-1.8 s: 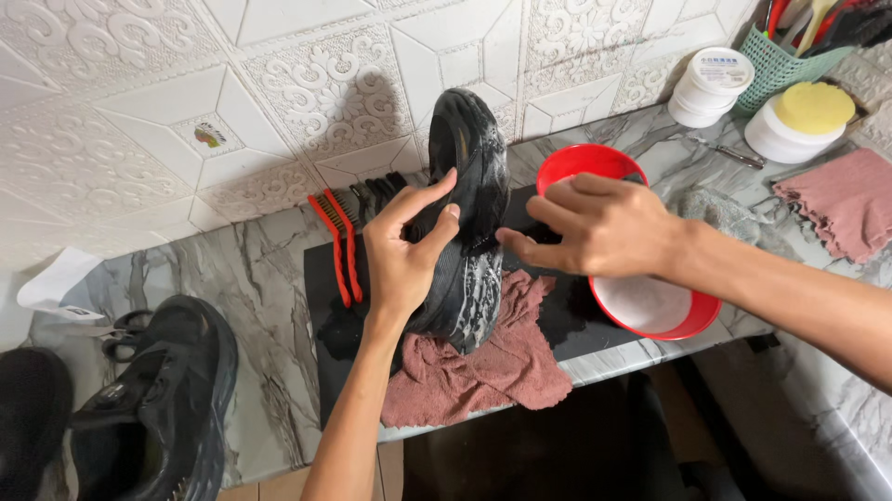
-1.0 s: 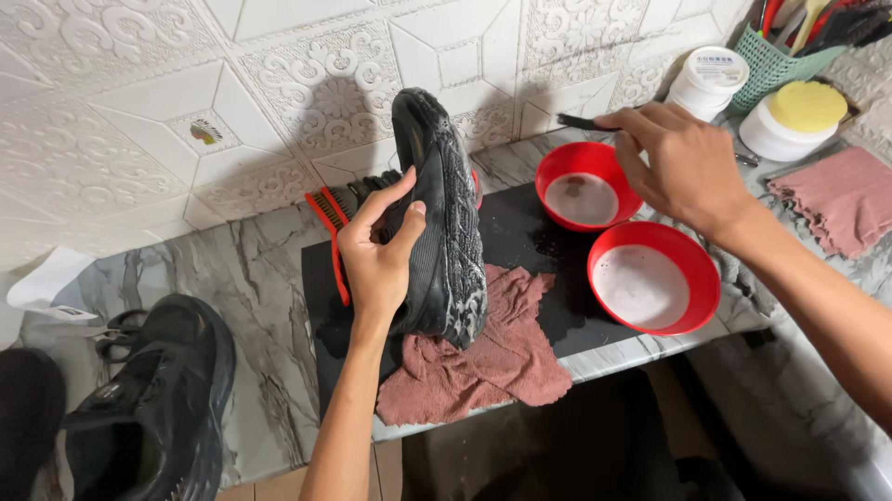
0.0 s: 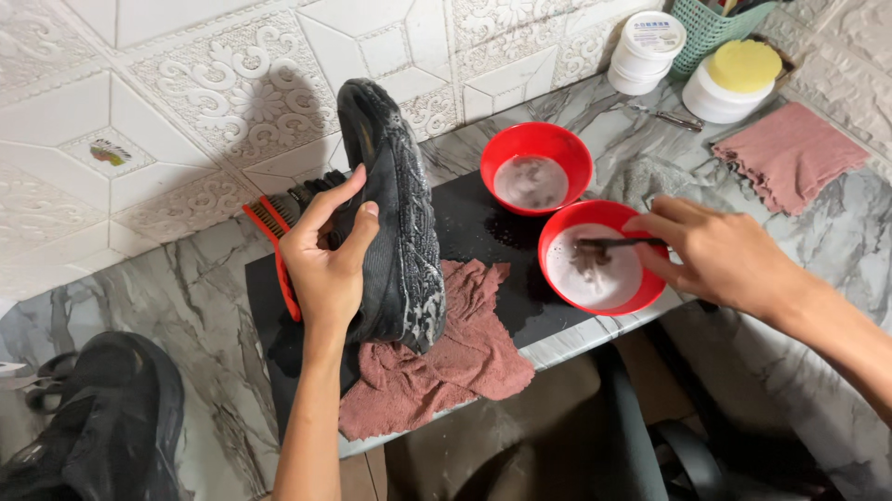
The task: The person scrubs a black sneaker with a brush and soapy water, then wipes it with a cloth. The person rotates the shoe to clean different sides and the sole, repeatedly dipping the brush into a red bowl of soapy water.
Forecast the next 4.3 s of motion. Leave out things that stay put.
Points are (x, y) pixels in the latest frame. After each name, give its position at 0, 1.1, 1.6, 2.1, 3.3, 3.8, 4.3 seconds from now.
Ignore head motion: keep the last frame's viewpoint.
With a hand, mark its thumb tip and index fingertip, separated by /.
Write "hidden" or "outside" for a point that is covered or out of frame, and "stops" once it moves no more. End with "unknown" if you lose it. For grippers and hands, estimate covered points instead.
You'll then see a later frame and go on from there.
black sneaker: (393, 217) (393, 218) (384, 221) (390, 216) (373, 218) (374, 216) (397, 223)
small black scrubbing brush: (627, 242) (451, 231) (442, 248) (441, 274) (445, 325) (446, 316) (442, 181)
left hand: (371, 213)/(363, 181) (380, 212)/(369, 175) (370, 213)/(360, 178) (380, 215)/(369, 179) (351, 207)/(340, 174) (355, 210)/(343, 176) (382, 212)/(376, 178)
right hand: (643, 262)/(630, 236) (472, 237)/(466, 231) (457, 253)/(462, 246) (453, 291)/(464, 289) (458, 322)/(459, 327) (461, 321)/(461, 321) (469, 192)/(470, 189)

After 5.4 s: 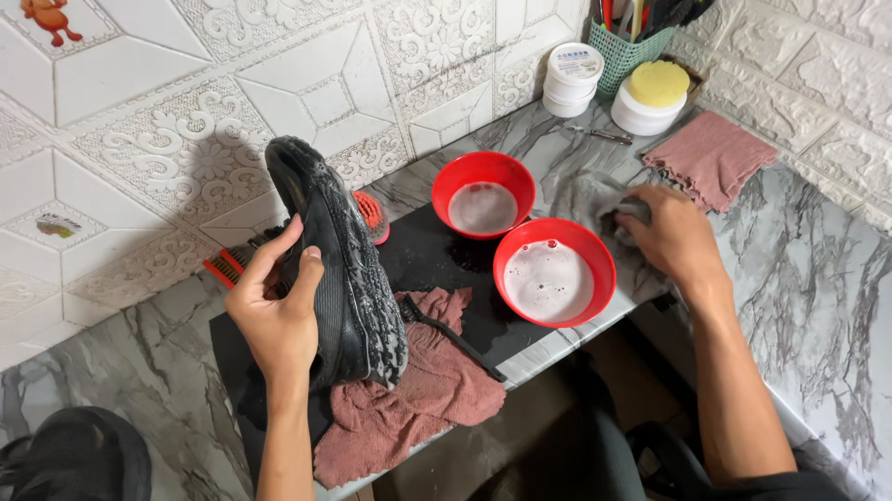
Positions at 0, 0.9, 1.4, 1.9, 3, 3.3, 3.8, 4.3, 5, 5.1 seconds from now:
black sneaker: (341, 267) (347, 264) (333, 266) (321, 266) (333, 253) (341, 265) (336, 262) (362, 302) (331, 250) (328, 257)
gray cloth: (613, 212) (416, 280) (406, 326) (383, 355) (387, 318) (364, 241) (371, 238) (288, 179) (386, 296) (384, 324)
left hand: (312, 257)/(298, 230) (330, 263)/(316, 232) (316, 265)/(298, 231) (297, 269)/(279, 238) (333, 261)/(316, 226) (353, 266)/(343, 238) (340, 266)/(333, 231) (331, 267)/(319, 244) (323, 264)/(310, 231) (314, 264)/(302, 235)
right hand: (624, 227)/(628, 206) (469, 280)/(424, 249) (431, 324)/(409, 302) (401, 397)/(390, 381) (404, 312)/(398, 293) (392, 279)/(366, 247) (410, 308)/(375, 275) (335, 190)/(280, 140) (419, 343)/(380, 327) (430, 368)/(392, 356)

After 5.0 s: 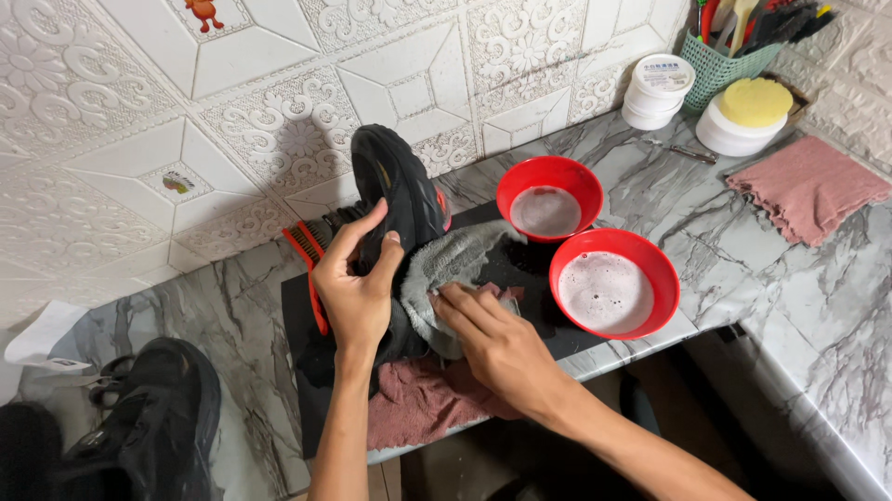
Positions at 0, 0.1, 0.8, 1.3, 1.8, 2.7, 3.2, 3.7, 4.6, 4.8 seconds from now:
black sneaker: (401, 230) (398, 236) (364, 261) (389, 238) (376, 264) (373, 267) (349, 267) (348, 275) (371, 257) (377, 246)
small black scrubbing brush: (509, 353) (509, 353) (509, 353) hidden hidden (521, 354) (480, 311) (547, 201) (614, 247) (556, 298)
gray cloth: (449, 276) (443, 301) (704, 263) stops
left hand: (393, 242)/(385, 210) (385, 240)/(378, 213) (314, 267)/(301, 244) (343, 224)/(326, 199) (377, 284)/(328, 216) (437, 319)/(421, 292) (402, 314)/(387, 284) (391, 330)/(378, 283) (447, 328)/(416, 284) (460, 341)/(432, 293)
right hand: (469, 329)/(435, 308) (477, 354)/(442, 337) (694, 266)/(696, 206) (439, 374)/(458, 265) (475, 312)/(460, 274) (505, 304)/(486, 296) (492, 329)/(502, 324) (572, 211)/(549, 197) (638, 267)/(626, 248) (558, 328)/(548, 304)

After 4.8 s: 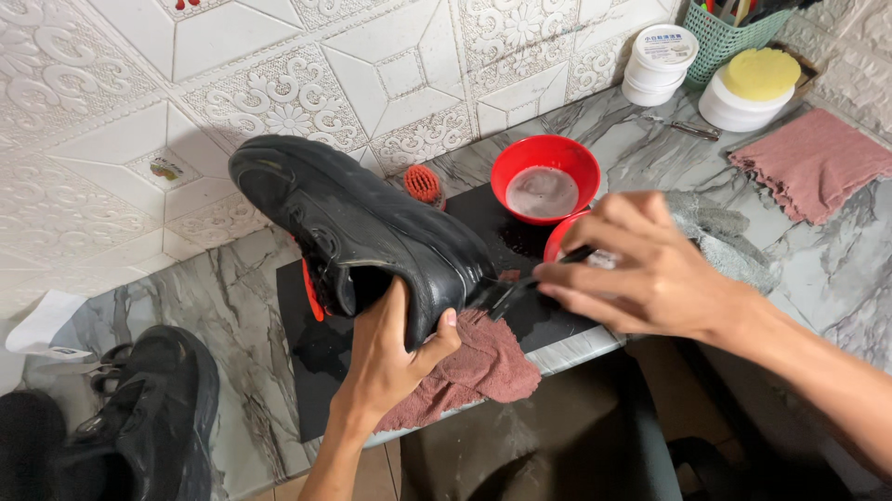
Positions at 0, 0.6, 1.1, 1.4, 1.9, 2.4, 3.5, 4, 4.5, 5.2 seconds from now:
black sneaker: (365, 230) (367, 246) (364, 247) (381, 242) (361, 257) (357, 266) (370, 259) (365, 260) (381, 266) (378, 254)
small black scrubbing brush: (537, 278) (502, 268) (496, 271) (509, 245) (547, 174) (578, 176) (509, 285) (506, 287) (513, 273) (514, 263)
left hand: (451, 324)/(423, 277) (441, 324)/(412, 280) (437, 322)/(411, 287) (442, 340)/(421, 297) (425, 325)/(400, 288) (417, 330)/(386, 285) (436, 316)/(409, 280) (428, 319)/(399, 279) (398, 332)/(360, 285) (434, 337)/(398, 284)
right hand: (549, 310)/(539, 286) (514, 288)/(511, 267) (505, 291)/(503, 268) (509, 269)/(510, 251) (541, 197)/(547, 177) (603, 191)/(590, 172) (502, 309)/(507, 294) (505, 307)/(509, 288) (514, 296)/(521, 273) (514, 284)/(522, 267)

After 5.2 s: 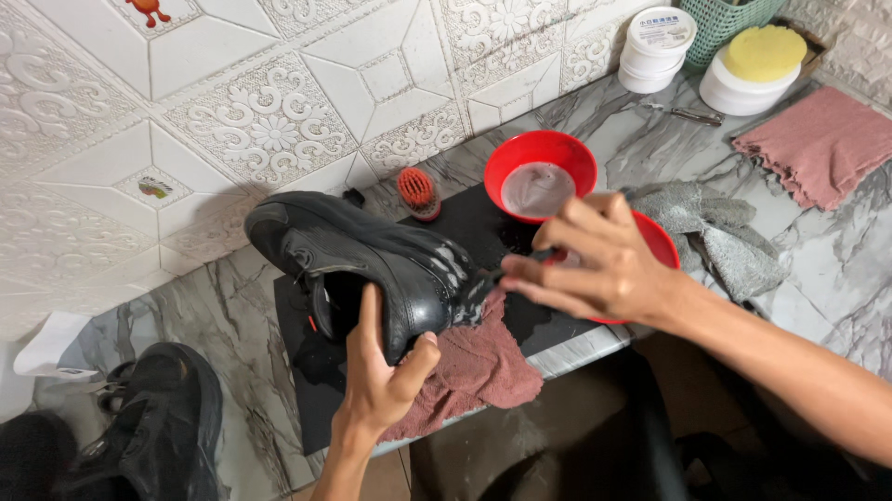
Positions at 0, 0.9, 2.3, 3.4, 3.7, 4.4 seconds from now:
black sneaker: (369, 264) (364, 273) (395, 307) (392, 310) (381, 278) (386, 250)
small black scrubbing brush: (505, 273) (571, 195) (501, 238) (485, 254) (529, 138) (607, 207)
left hand: (431, 347)/(392, 294) (427, 356)/(395, 300) (419, 299)/(391, 259) (380, 262)/(367, 234) (338, 237)/(322, 210) (339, 216)/(335, 188)
right hand: (505, 295)/(513, 277) (585, 209)/(589, 189) (517, 258)/(503, 238) (461, 284)/(459, 268) (548, 158)/(558, 141) (631, 226)/(620, 198)

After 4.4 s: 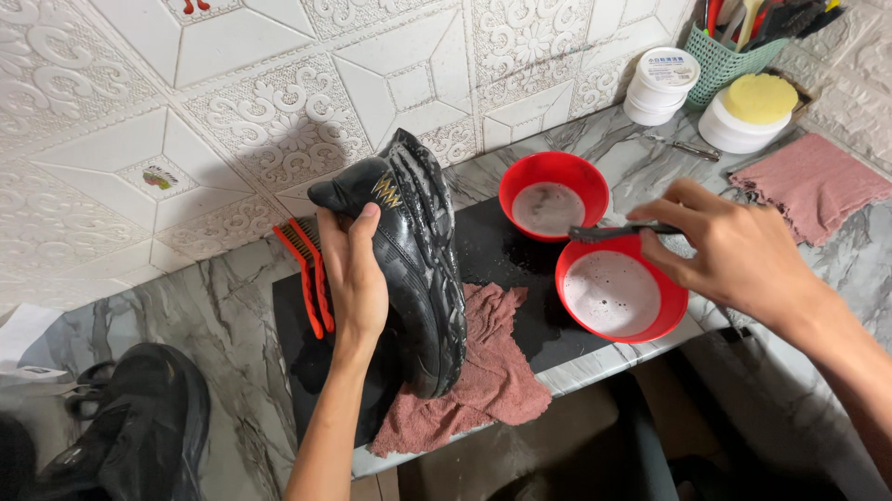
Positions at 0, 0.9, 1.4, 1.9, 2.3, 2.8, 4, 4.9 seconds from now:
black sneaker: (411, 257) (429, 259) (423, 262) (418, 259) (403, 261) (394, 264) (421, 262) (404, 255)
small black scrubbing brush: (624, 230) (483, 258) (483, 198) (474, 172) (527, 121) (567, 184) (474, 217) (557, 173)
left hand: (368, 220)/(362, 192) (406, 228)/(400, 213) (398, 229)/(392, 222) (392, 227)/(385, 214) (360, 232)/(355, 222) (355, 230)/(350, 225) (396, 229)/(392, 211) (367, 222)/(354, 205)
right hand: (648, 249)/(637, 222) (492, 276)/(478, 261) (497, 209)/(496, 211) (482, 180)/(485, 167) (547, 135)/(547, 113) (591, 199)/(578, 181) (484, 245)/(482, 236) (587, 189)/(576, 172)

